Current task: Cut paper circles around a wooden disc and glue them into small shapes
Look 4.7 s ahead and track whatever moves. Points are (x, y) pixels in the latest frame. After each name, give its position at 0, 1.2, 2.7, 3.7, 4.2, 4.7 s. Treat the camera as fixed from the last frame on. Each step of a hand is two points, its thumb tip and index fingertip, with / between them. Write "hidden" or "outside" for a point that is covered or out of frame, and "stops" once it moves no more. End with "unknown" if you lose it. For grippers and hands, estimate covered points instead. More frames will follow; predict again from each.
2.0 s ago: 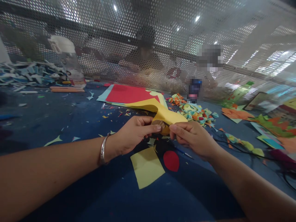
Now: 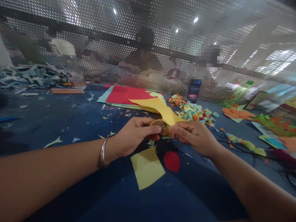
brown wooden disc: (158, 126) (160, 127) (160, 129) (159, 130) (159, 132) (160, 134)
left hand: (165, 129)/(165, 130) (163, 133)/(164, 133) (162, 134)/(164, 136) (160, 135)/(162, 138) (163, 137)/(157, 142) (167, 139)/(163, 143)
right hand: (171, 127)/(176, 140) (170, 130)/(175, 143) (170, 130)/(176, 143) (168, 131)/(175, 144) (168, 132)/(173, 138) (166, 135)/(169, 136)

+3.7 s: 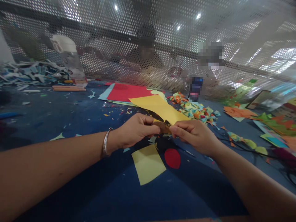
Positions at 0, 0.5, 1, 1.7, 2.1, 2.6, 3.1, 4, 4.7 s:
left hand: (161, 132)/(164, 135) (164, 134)/(158, 138) (168, 135)/(164, 140) (165, 122)/(165, 127) (167, 125)/(168, 128) (167, 126)/(168, 129) (169, 128)/(168, 131) (166, 128)/(165, 133) (165, 130)/(161, 137)
right hand: (169, 128)/(176, 141) (169, 129)/(175, 135) (167, 132)/(170, 132) (171, 125)/(171, 135) (171, 126)/(173, 139) (173, 126)/(175, 139) (173, 128)/(177, 140) stops

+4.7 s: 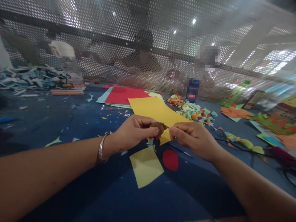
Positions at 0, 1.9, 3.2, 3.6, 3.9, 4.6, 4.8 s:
brown wooden disc: (158, 128) (150, 163) (146, 150) stops
small scissors: (168, 128) (171, 142) (172, 142) (173, 141) (174, 143) (179, 158) (179, 158)
red paper circle: (170, 160) (170, 160) (170, 160) (170, 160) (172, 162) (172, 143) (159, 132)
left hand: (162, 132)/(158, 138) (150, 171)/(150, 162) (146, 156)/(147, 150) (155, 140)/(155, 135) (175, 178)/(168, 160) (165, 148)/(169, 145) (158, 132)/(158, 131)
right hand: (169, 130)/(175, 143) (162, 141)/(174, 145) (167, 141)/(173, 140) (168, 141)/(173, 138) (171, 141)/(172, 140) (174, 134)/(172, 132) (173, 133)/(170, 127)

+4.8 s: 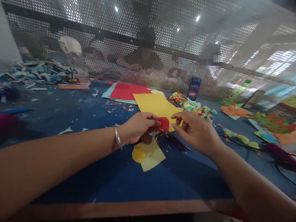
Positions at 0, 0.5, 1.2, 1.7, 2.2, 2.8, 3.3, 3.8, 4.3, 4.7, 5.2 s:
left hand: (161, 124)/(161, 123) (161, 125)/(166, 125) (167, 125)/(165, 127) (168, 125)/(164, 126) (166, 124)/(165, 125) (166, 124)/(165, 127) (166, 123)/(165, 126) (160, 130)/(157, 131) (165, 132)/(169, 126) (168, 123)/(161, 122) (171, 122)/(162, 122)
right hand: (175, 125)/(172, 120) (171, 126)/(169, 127) (166, 130)/(169, 129) (166, 128)/(170, 124) (165, 127)/(169, 126) (164, 127)/(168, 128) (169, 128)/(171, 130) (170, 131)/(172, 133) (170, 136)/(175, 138) (172, 127)/(172, 129) (169, 129)/(164, 129)

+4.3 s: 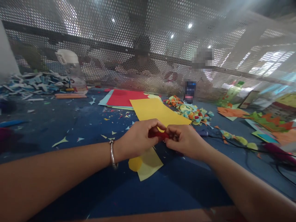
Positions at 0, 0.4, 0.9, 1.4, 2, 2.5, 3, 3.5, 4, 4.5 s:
red paper circle: (160, 135) (157, 126) (157, 127) (160, 127) (162, 130) (162, 131) (164, 131) (162, 128) stops
left hand: (161, 138)/(165, 132) (163, 129)/(157, 128) (166, 128)/(158, 128) (163, 127)/(161, 127) (165, 131)/(163, 133) (163, 132)/(163, 133) (164, 132)/(165, 135) (165, 131)/(163, 129) (166, 133)/(162, 129) (168, 133)/(162, 132)
right hand: (167, 142)/(171, 144) (168, 133)/(168, 135) (165, 136)/(159, 135) (164, 130)/(165, 131) (164, 130)/(167, 130) stops

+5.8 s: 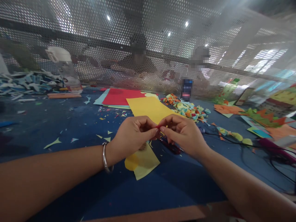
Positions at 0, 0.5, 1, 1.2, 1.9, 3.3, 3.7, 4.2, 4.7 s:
left hand: (160, 130)/(156, 133) (164, 134)/(155, 138) (162, 133)/(155, 140) (161, 132)/(156, 140) (163, 131)/(157, 139) (161, 128)/(154, 128) (161, 127)/(154, 127) (165, 131)/(156, 138) (165, 138)/(156, 147)
right hand: (160, 129)/(160, 128) (159, 128)/(161, 127) (158, 129)/(161, 128) (159, 128)/(162, 128) (160, 128)/(163, 129) (162, 122)/(165, 128) (161, 123)/(165, 128) (158, 124)/(162, 129) (159, 128)/(164, 133)

